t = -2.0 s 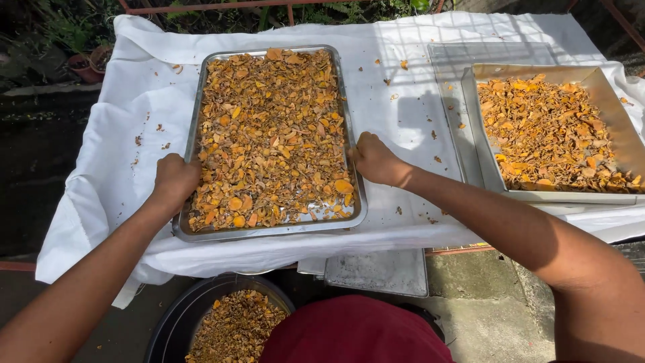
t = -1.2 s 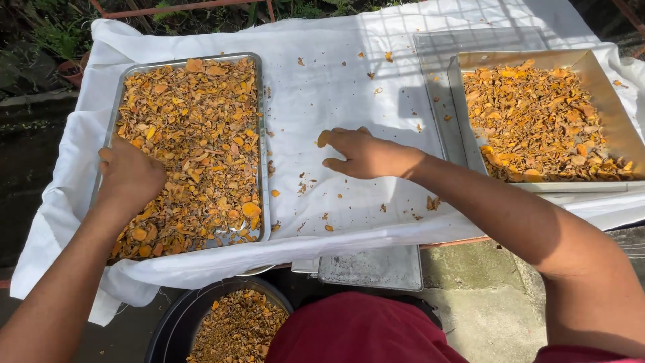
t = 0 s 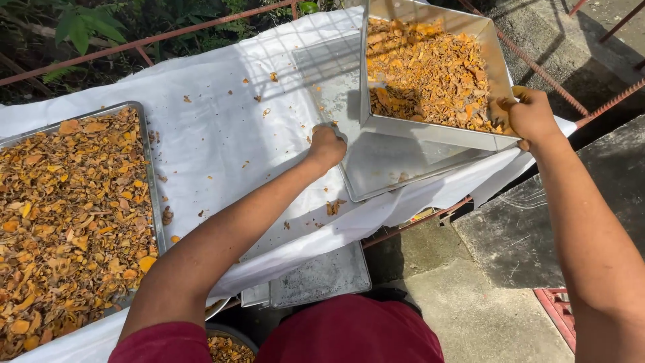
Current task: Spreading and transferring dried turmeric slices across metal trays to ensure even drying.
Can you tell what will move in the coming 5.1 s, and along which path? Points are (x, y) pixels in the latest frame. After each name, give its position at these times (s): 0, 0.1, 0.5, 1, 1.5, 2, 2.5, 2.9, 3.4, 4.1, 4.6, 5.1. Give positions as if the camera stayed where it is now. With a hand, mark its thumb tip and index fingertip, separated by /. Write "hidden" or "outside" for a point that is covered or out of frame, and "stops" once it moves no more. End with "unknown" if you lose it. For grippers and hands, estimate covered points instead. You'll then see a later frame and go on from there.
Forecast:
deep square metal pan: (431, 76) (442, 65) (447, 63) (436, 69) (431, 77) (426, 90) (402, 114) (400, 110) (396, 116) (339, 100) (234, 158) (224, 158)
flat metal tray: (388, 126) (389, 125) (389, 111) (292, 139) (255, 166) (248, 163) (239, 159) (237, 157) (228, 163) (217, 208) stops
left hand: (335, 142)/(332, 139) (340, 147)/(338, 141) (340, 113)/(337, 117) (226, 141)/(224, 151) (200, 180)/(193, 177) (349, 164)/(342, 159) (324, 167)/(314, 166) (325, 153)/(320, 154) (319, 158)/(314, 157) (275, 144)/(283, 152) (173, 211)/(173, 223) (163, 221)/(156, 217)
right hand: (504, 100)/(493, 102) (510, 99)/(503, 105) (510, 101)/(503, 102) (507, 100)/(501, 106) (499, 103)/(493, 111) (496, 104)/(490, 110) (471, 109)/(463, 110) (467, 112)/(467, 111) (466, 117)/(464, 108) (423, 108)/(421, 107) (312, 165)/(307, 148) (388, 251)/(388, 252)

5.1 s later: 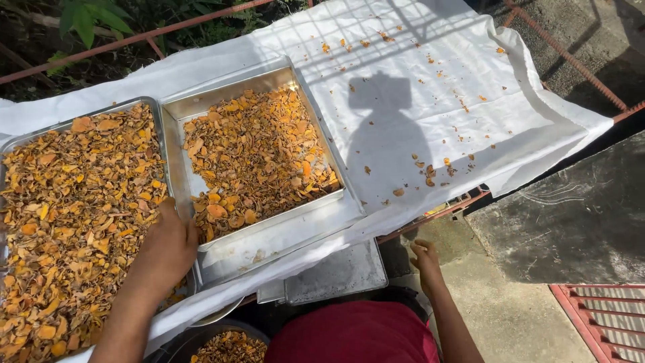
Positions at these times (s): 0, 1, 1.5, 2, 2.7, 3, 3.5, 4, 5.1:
deep square metal pan: (252, 153) (247, 161) (249, 162) (254, 154) (256, 160) (255, 151) (329, 109) (408, 109) (401, 114)
flat metal tray with dark stains: (335, 272) (502, 287) (495, 237) (479, 129) (392, 104) (393, 99) (385, 82) stops
left hand: (192, 219)/(183, 215) (193, 228)/(186, 237) (198, 229)/(187, 232) (201, 224)/(194, 227) (198, 215)/(196, 219) (188, 206)/(187, 224) (252, 159)/(250, 179) (357, 137)/(344, 119) (416, 106)/(385, 70)
right hand: (410, 245)/(409, 246) (603, 335)/(592, 324) unknown

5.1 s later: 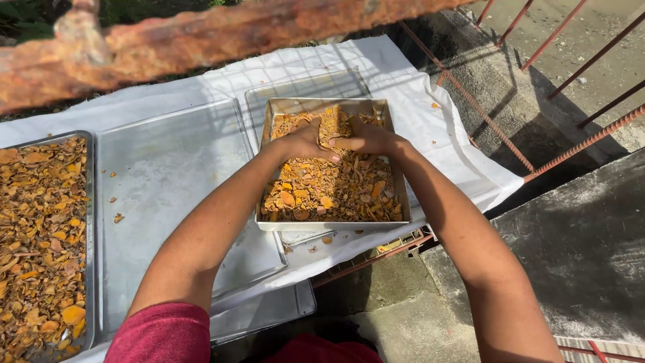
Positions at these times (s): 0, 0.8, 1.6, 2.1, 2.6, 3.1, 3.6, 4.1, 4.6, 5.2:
handful of dried turmeric slices: (334, 127) (340, 142) (342, 132) (333, 137) (356, 133) (293, 109) (143, 142) (127, 110) (116, 140) (141, 133)
left hand: (342, 159)/(319, 122) (337, 159)/(329, 137) (347, 161)/(320, 116) (334, 158)/(317, 126) (350, 158)/(347, 135) (283, 139)/(279, 100) (137, 144)/(129, 143) (129, 125)/(108, 92) (77, 111)/(81, 115) (143, 124)/(146, 128)
right hand: (322, 140)/(350, 121) (373, 357)/(362, 288) (344, 176)/(350, 116) (338, 161)/(334, 124) (351, 159)/(356, 124) (310, 137)/(307, 110) (127, 97)/(121, 76) (148, 121)/(147, 107) (143, 141)/(140, 122) (134, 124)/(125, 98)

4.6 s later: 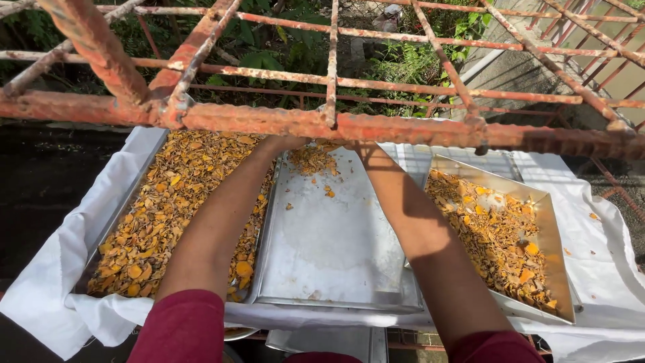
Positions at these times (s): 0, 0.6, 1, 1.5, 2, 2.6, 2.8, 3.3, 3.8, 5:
handful of dried turmeric slices: (317, 153) (331, 154) (340, 143) (357, 141) (366, 157) (365, 157) (357, 157) (344, 163) (350, 167) (350, 167)
left hand: (310, 125)/(300, 127) (324, 146)/(323, 150) (327, 147)/(336, 140) (344, 143)/(350, 135) (363, 141)/(354, 146) (353, 140)/(345, 150) (337, 143)/(323, 156) (332, 150)/(317, 158) (325, 157)/(313, 165) (426, 202)/(417, 205)
right hand: (325, 160)/(326, 144) (336, 147)/(334, 125) (340, 150)/(336, 127) (362, 144)/(365, 139) (374, 144)/(375, 139) (372, 147)/(368, 144) (371, 153)/(366, 151) (352, 151)/(358, 144) (380, 157)/(377, 165) (472, 195)/(478, 206)

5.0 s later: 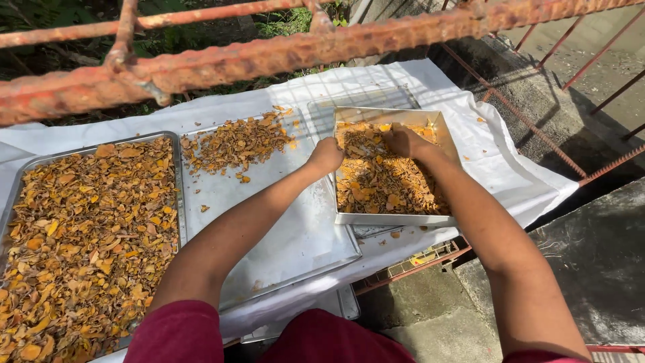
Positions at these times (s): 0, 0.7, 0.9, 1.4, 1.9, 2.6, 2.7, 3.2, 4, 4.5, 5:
handful of dried turmeric slices: hidden hidden hidden (393, 180) (396, 185) (389, 185) (392, 184) (415, 182) (248, 147) (225, 150) (228, 178)
left hand: (345, 152)/(338, 158) (338, 139)/(338, 151) (341, 141)/(338, 152) (348, 206)/(349, 188) (364, 213)/(369, 161) (365, 195)/(377, 177) (377, 196)/(373, 187) (405, 192)/(396, 189) (250, 167)/(242, 161) (231, 167)/(218, 151) (243, 193)/(218, 199)
right hand: (381, 133)/(390, 141) (347, 154)/(353, 150) (365, 178)/(356, 158) (428, 209)/(414, 168) (402, 210)/(394, 156) (387, 213)/(386, 164) (388, 212)/(388, 163) (405, 202)/(403, 160) (258, 182)/(253, 141) (233, 172)/(229, 135) (230, 202)/(227, 163)

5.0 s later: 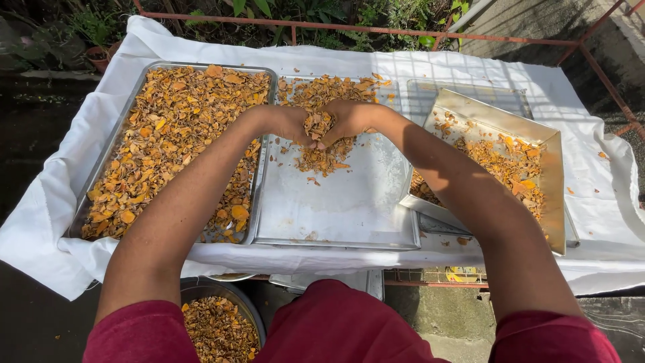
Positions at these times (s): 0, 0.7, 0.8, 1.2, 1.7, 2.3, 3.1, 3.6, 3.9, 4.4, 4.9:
handful of dried turmeric slices: (319, 125) (306, 106) (305, 115) (312, 151) (325, 152) stops
left hand: (320, 146)/(296, 144) (302, 118)/(297, 114) (302, 127)/(297, 119) (308, 139)/(298, 128) (310, 126)/(296, 106) (311, 140)/(291, 121) (308, 145)/(291, 123) (308, 144)/(291, 124) (309, 145)/(295, 126) stops
right hand: (310, 150)/(315, 113) (308, 111)/(295, 99) (307, 121)/(294, 111) (308, 155)/(311, 131) (317, 118)/(325, 100) (337, 90)/(350, 68) (374, 83)/(377, 81) (345, 82)/(344, 78) (315, 72)/(314, 73) (320, 78)/(316, 83) (283, 88)/(284, 76)

